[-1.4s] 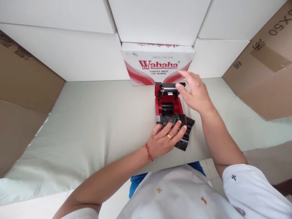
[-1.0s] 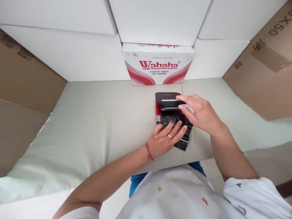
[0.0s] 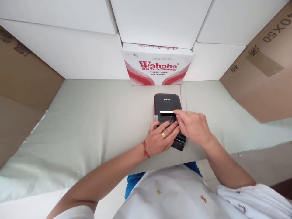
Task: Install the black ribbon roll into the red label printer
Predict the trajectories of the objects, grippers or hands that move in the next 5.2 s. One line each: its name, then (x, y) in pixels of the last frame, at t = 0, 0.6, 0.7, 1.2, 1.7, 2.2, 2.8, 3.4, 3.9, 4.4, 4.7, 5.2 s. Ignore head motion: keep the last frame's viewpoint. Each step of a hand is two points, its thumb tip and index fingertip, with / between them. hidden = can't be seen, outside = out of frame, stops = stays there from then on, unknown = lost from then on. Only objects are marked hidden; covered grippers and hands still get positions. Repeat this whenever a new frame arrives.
black ribbon roll: (166, 109) (166, 109) (166, 109) (166, 109) (164, 109) (166, 107) (198, 129) (195, 134) (191, 140) stops
black ribbon roll: (180, 141) (180, 141) (180, 141) (180, 141) (180, 141) (180, 141) (180, 141) (196, 128) (166, 111) (166, 110) stops
left hand: (174, 134)/(180, 130) (158, 116)/(154, 96) (159, 118)/(153, 95) (159, 117)/(152, 94) (159, 117)/(156, 98) (159, 118)/(157, 98) (158, 118)/(156, 98) (158, 118)/(156, 98) (159, 118)/(156, 98) (158, 118)/(156, 100) (158, 116)/(155, 102) (163, 123)/(156, 107)
right hand: (180, 117)/(175, 115) (182, 131)/(172, 126) (182, 131)/(172, 126) (181, 126)/(171, 126) (168, 107)/(166, 106) (170, 109)/(168, 104) (201, 121)/(200, 119) (199, 126)/(194, 121) (171, 109)/(167, 106) (168, 107)/(163, 103) (168, 128)/(160, 125) (170, 130)/(161, 122)

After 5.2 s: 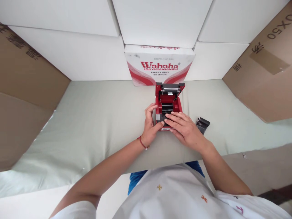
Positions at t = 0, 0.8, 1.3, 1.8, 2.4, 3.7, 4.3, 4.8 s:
black ribbon roll: (167, 108) hidden hidden hidden hidden (167, 108) (195, 112) (185, 134)
left hand: (164, 122)/(157, 107) (165, 122)/(154, 102) (164, 122)/(161, 114) (164, 122)/(161, 113) (159, 116)/(154, 100) stops
right hand: (171, 129)/(162, 122) (178, 110)/(173, 104) (180, 114)/(175, 110) (172, 130)/(164, 123) (168, 137)/(159, 129) (171, 107)/(169, 106) (197, 101)/(193, 106) (202, 118)/(201, 115)

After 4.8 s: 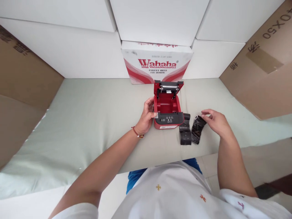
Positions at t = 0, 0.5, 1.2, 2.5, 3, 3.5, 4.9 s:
black ribbon roll: (199, 126) (213, 131) (166, 106) (167, 107) (167, 107) hidden hidden
left hand: (157, 114)/(154, 98) (157, 114)/(154, 98) (158, 114)/(154, 98) (172, 130)/(176, 120) (168, 141)/(178, 120) (170, 142)/(180, 122) (156, 115)/(141, 100)
right hand: (200, 116)/(199, 113) (216, 135)/(207, 129) (169, 103)/(164, 99) (190, 112)/(183, 112) (174, 89)/(169, 82) (179, 115)/(177, 116) (182, 128)/(174, 122)

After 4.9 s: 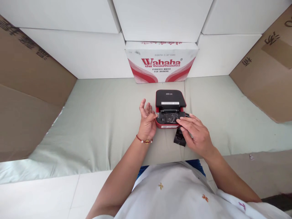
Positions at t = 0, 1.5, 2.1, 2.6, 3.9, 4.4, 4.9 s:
black ribbon roll: hidden (171, 102) (201, 126) hidden (205, 120) stops
black ribbon roll: (180, 135) (180, 135) (180, 135) (199, 120) (169, 109) stops
left hand: (158, 114)/(144, 99) (157, 113)/(153, 105) (157, 114)/(155, 105) (157, 114)/(155, 106) (166, 124)/(169, 123) stops
right hand: (183, 128)/(175, 122) (176, 103)/(174, 95) (193, 115)/(191, 111) (201, 120)/(195, 113) (177, 83)/(171, 81) (179, 104)/(173, 99) (181, 114)/(178, 117)

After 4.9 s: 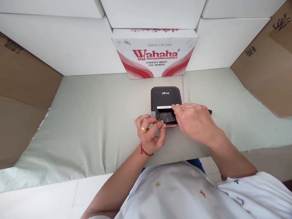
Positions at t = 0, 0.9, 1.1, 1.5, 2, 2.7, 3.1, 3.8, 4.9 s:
black ribbon roll: (209, 113) (209, 113) (209, 113) (209, 113) (209, 113) (209, 113) (209, 113) (203, 118) (165, 100)
black ribbon roll: (164, 111) (164, 111) (164, 111) (164, 111) (164, 111) (164, 100) (200, 105) (181, 135) (181, 135)
left hand: (162, 124)/(164, 124) (155, 120)/(156, 120) (149, 113)/(146, 105) (152, 110)/(144, 98) (154, 112)/(148, 105) (154, 112)/(151, 104) (153, 112)/(150, 104) (153, 112)/(150, 104) (171, 127)/(173, 119)
right hand: (179, 113)/(176, 116) (174, 132)/(159, 126) (170, 131)/(158, 125) (165, 131)/(156, 123) (166, 121)/(161, 122) (167, 101)/(165, 98) (196, 104)/(195, 100) (202, 115)/(201, 112) (167, 101)/(164, 99)

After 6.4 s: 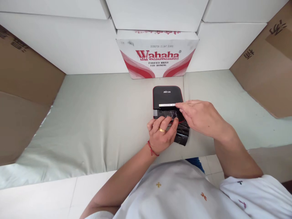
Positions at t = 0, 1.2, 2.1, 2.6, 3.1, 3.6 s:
black ribbon roll: hidden hidden (166, 105) (167, 100) (207, 120) (208, 132)
black ribbon roll: (182, 133) (182, 133) (182, 133) (182, 133) (182, 133) (192, 129)
left hand: (174, 125)/(180, 119) (157, 112)/(149, 96) (157, 111)/(150, 100) stops
right hand: (184, 109)/(177, 109) (182, 126)/(171, 121) (173, 98)/(170, 98) (171, 102)/(169, 97) (208, 113)/(207, 112) (192, 124)/(188, 120)

